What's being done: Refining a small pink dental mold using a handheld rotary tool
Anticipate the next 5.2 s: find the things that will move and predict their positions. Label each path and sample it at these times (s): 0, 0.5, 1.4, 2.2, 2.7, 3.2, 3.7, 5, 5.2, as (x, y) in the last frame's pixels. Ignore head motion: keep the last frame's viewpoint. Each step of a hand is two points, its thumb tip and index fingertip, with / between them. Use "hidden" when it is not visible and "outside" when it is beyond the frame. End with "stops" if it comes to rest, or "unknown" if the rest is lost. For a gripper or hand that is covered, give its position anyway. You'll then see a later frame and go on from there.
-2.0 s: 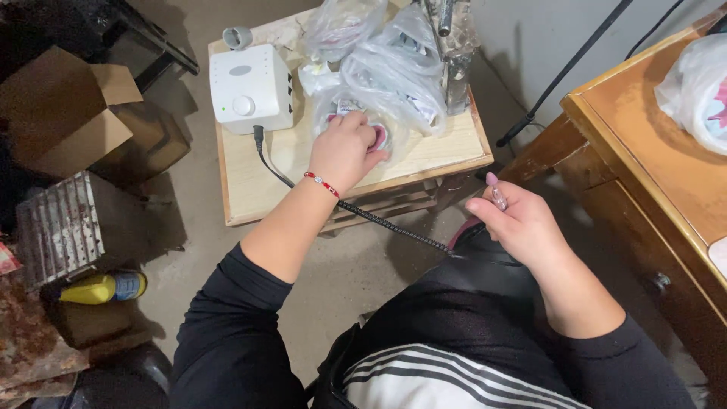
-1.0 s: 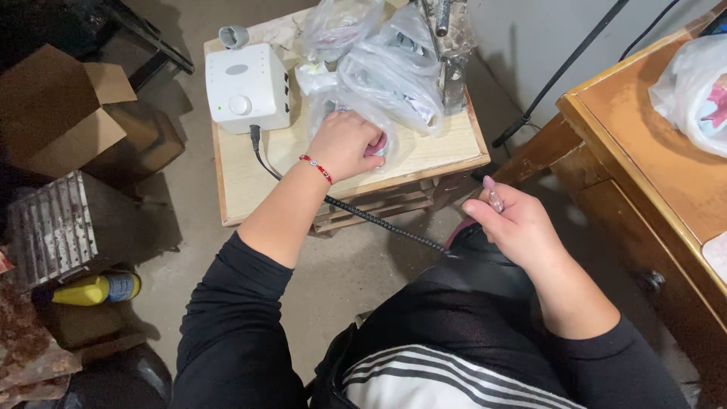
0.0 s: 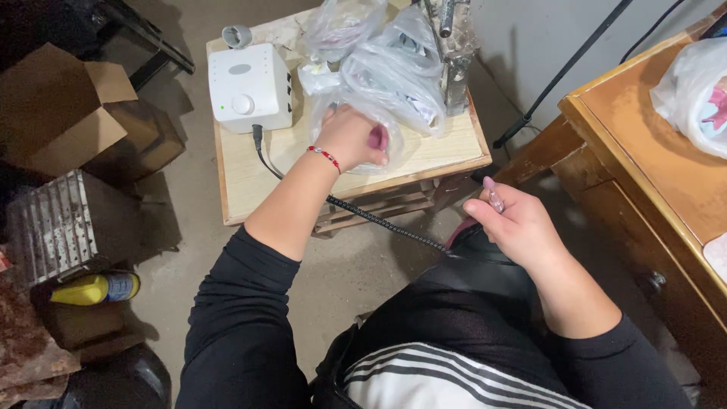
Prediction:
handheld rotary tool: (495, 200) (485, 195) (509, 234) (507, 240) (502, 213) (494, 208) (489, 206) (492, 203) (523, 208)
pink U-shaped dental mold: (344, 128) (344, 128) (344, 128) (344, 128) (344, 128) (344, 128) (338, 131) (431, 245) (453, 210)
blue dental cast with pink palate plate: (377, 139) (368, 145) (464, 232) (462, 237) (442, 212) (389, 144) (379, 143) stops
left hand: (389, 163)/(382, 149) (368, 143)/(366, 119) (459, 230)/(456, 205) (454, 224)/(451, 212) (432, 206)/(439, 184) (385, 138)/(384, 129) (345, 148)/(341, 149) (410, 230)/(422, 221) (435, 208)/(430, 159)
right hand: (469, 199)/(486, 218) (457, 194)/(467, 204) (462, 242)/(463, 215) (463, 238)/(460, 216) (466, 211)/(468, 185) (463, 211)/(464, 192) (458, 211)/(457, 192) (452, 214)/(453, 211) (474, 205)/(480, 201)

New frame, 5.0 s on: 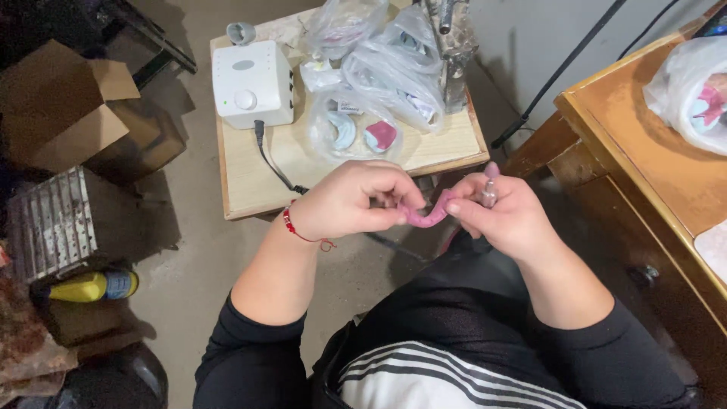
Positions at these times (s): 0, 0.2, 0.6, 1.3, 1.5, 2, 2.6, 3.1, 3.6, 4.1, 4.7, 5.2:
handheld rotary tool: (488, 193) (519, 198) (506, 225) (475, 207) (473, 208) (473, 210) (474, 213) (491, 221) (488, 212) (490, 210) (490, 210) (482, 209)
pink U-shaped dental mold: (428, 218) (450, 186) (464, 180) (471, 194) (466, 195) (466, 198) (467, 199) (470, 185) (467, 188) (460, 184) (460, 186) (471, 198)
left hand: (409, 218)/(420, 209) (433, 197)/(428, 149) (445, 190)/(442, 171) (461, 207)/(465, 192) (458, 207)/(462, 192) (458, 209)/(463, 194) (458, 207)/(463, 192) (453, 202)/(453, 181) (454, 201)/(453, 182) (453, 198)/(449, 177) (455, 196)/(452, 176) (464, 203)/(465, 184)
right hand: (450, 204)/(450, 202) (471, 195)/(477, 191) (461, 213)/(472, 216) (462, 195)/(470, 225) (460, 199)/(474, 224) (463, 211)/(470, 224) (469, 208)/(471, 223) (457, 220)/(483, 226) (458, 232)/(475, 221) (468, 224)/(484, 220) (465, 234)/(480, 216) (470, 257)/(471, 215)

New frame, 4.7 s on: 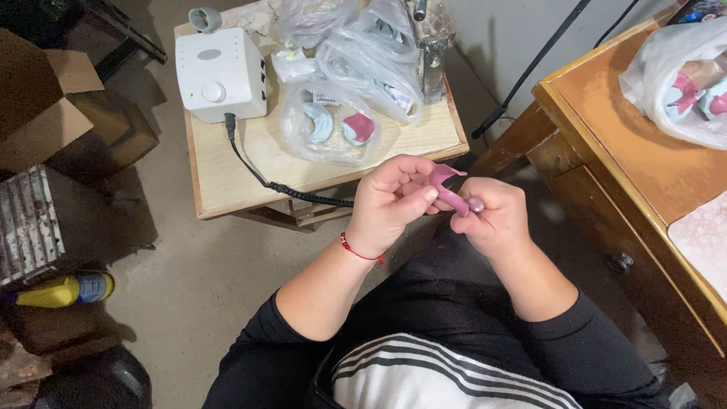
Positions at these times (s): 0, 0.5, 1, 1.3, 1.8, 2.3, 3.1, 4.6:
handheld rotary tool: (475, 204) (467, 204) (473, 204) (483, 204) (475, 200) (501, 190) (484, 194) (475, 205)
pink U-shaped dental mold: (443, 187) (453, 198) (442, 195) (438, 192) (438, 190) (449, 201) (456, 201) (455, 194)
left hand: (439, 192)/(436, 170) (448, 199)/(449, 179) (440, 202)/(440, 186) (438, 200)/(429, 188) (438, 198)/(429, 189) (446, 210)/(452, 180) (445, 215)/(450, 197) (448, 218)/(450, 197)
right hand: (450, 230)/(465, 210) (455, 254)/(456, 210) (456, 242)/(465, 213) (453, 207)/(472, 208) (451, 192)/(468, 209) (467, 189)/(467, 205) (450, 203)/(484, 207) (442, 212)/(468, 216)

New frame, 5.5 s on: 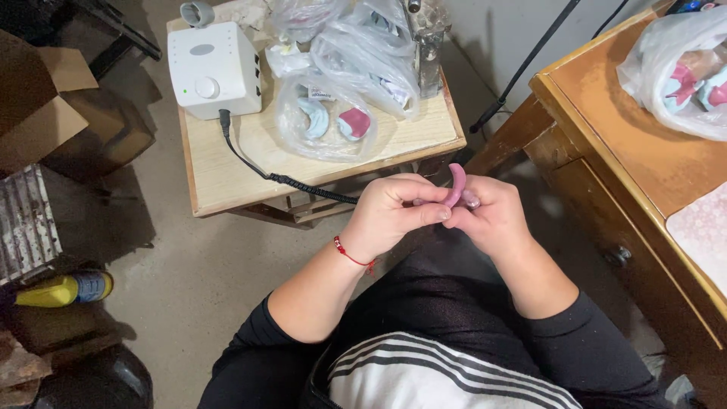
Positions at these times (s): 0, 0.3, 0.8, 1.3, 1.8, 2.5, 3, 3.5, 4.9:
handheld rotary tool: (469, 200) (466, 204) (479, 196) (476, 195) (467, 204) (462, 214) (467, 211) (460, 213) (474, 204)
pink U-shaped dental mold: (454, 191) (451, 190) (459, 213) (447, 189) (449, 188) (452, 186) (458, 186) stops
left hand: (453, 217)/(451, 197) (446, 214)/(445, 194) (448, 239)/(450, 222) (444, 214)/(444, 200) (447, 206)/(446, 201) (447, 191)/(447, 198) (456, 187)/(454, 197) (452, 184)/(450, 195) (458, 190)/(458, 199)
right hand: (436, 221)/(452, 208) (433, 217)/(461, 212) (443, 227)/(481, 209) (447, 191)/(466, 208) (434, 221)/(464, 219) (435, 230)/(451, 216) (444, 231)/(447, 210) (435, 230)/(442, 206) (444, 226)/(466, 206)

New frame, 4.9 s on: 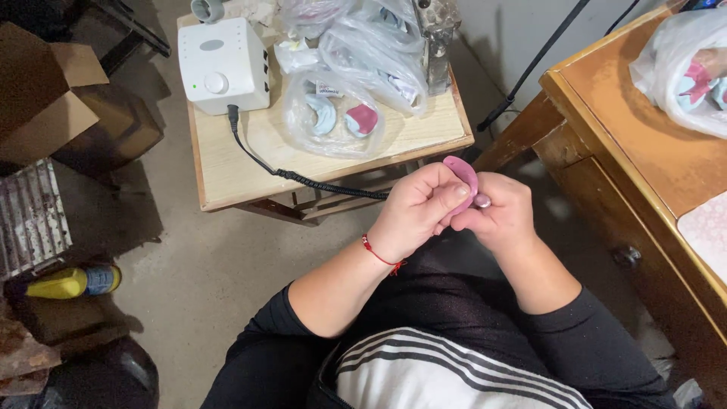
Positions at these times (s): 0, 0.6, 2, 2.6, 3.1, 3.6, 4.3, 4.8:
handheld rotary tool: (482, 201) (500, 187) (485, 200) (482, 197) (485, 207) (487, 198) (482, 201) (490, 190)
pink U-shaped dental mold: (466, 183) (457, 160) (463, 187) (468, 198) (459, 188) (456, 194) (451, 197) (469, 236)
left hand: (466, 186)/(465, 195) (456, 173)/(463, 175) (448, 191)/(453, 171) (458, 202)/(461, 184) (458, 197)/(463, 183) (450, 201)/(456, 185) (446, 201)/(456, 186) (451, 204)/(460, 203)
right hand: (450, 223)/(473, 204) (457, 188)/(466, 193) (456, 219)/(480, 207) (472, 243)/(477, 211) (453, 202)/(481, 201) (450, 217)/(484, 200) (443, 208)/(486, 201) (458, 187)/(485, 196)

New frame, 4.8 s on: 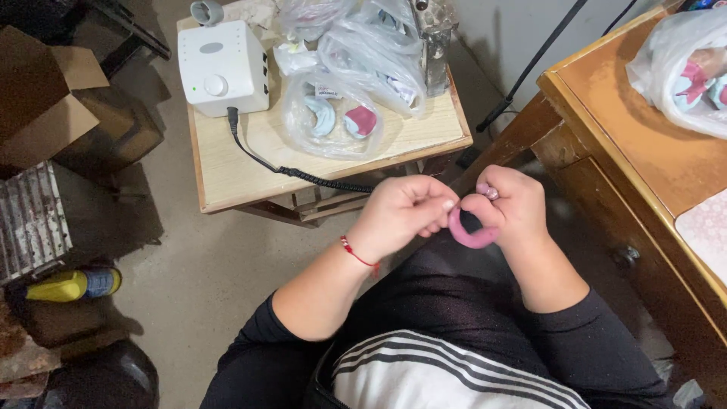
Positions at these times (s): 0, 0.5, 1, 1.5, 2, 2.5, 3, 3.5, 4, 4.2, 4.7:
handheld rotary tool: (488, 191) (468, 177) (464, 190) (476, 196) (513, 195) (509, 198) (482, 207) (487, 209) (485, 208) (488, 203) (483, 202)
pink U-shaped dental mold: (468, 237) (472, 178) (469, 186) (461, 171) (446, 167) (446, 182) (453, 211) (462, 230) stops
left hand: (450, 205)/(458, 204) (443, 194)/(459, 180) (448, 186)/(457, 165) (438, 176)/(445, 163) (454, 186)/(453, 179) (441, 174)/(443, 159) (447, 182)/(454, 185) (468, 201)/(469, 208) stops
right hand: (456, 189)/(484, 198) (452, 174)/(461, 176) (437, 188)/(454, 190) (431, 207)/(466, 205) (464, 189)/(469, 192) (474, 195)/(479, 201) (472, 211)/(467, 214) (465, 230)/(475, 214) (459, 219)/(477, 208) (459, 212)/(482, 206) (456, 220)/(481, 210)

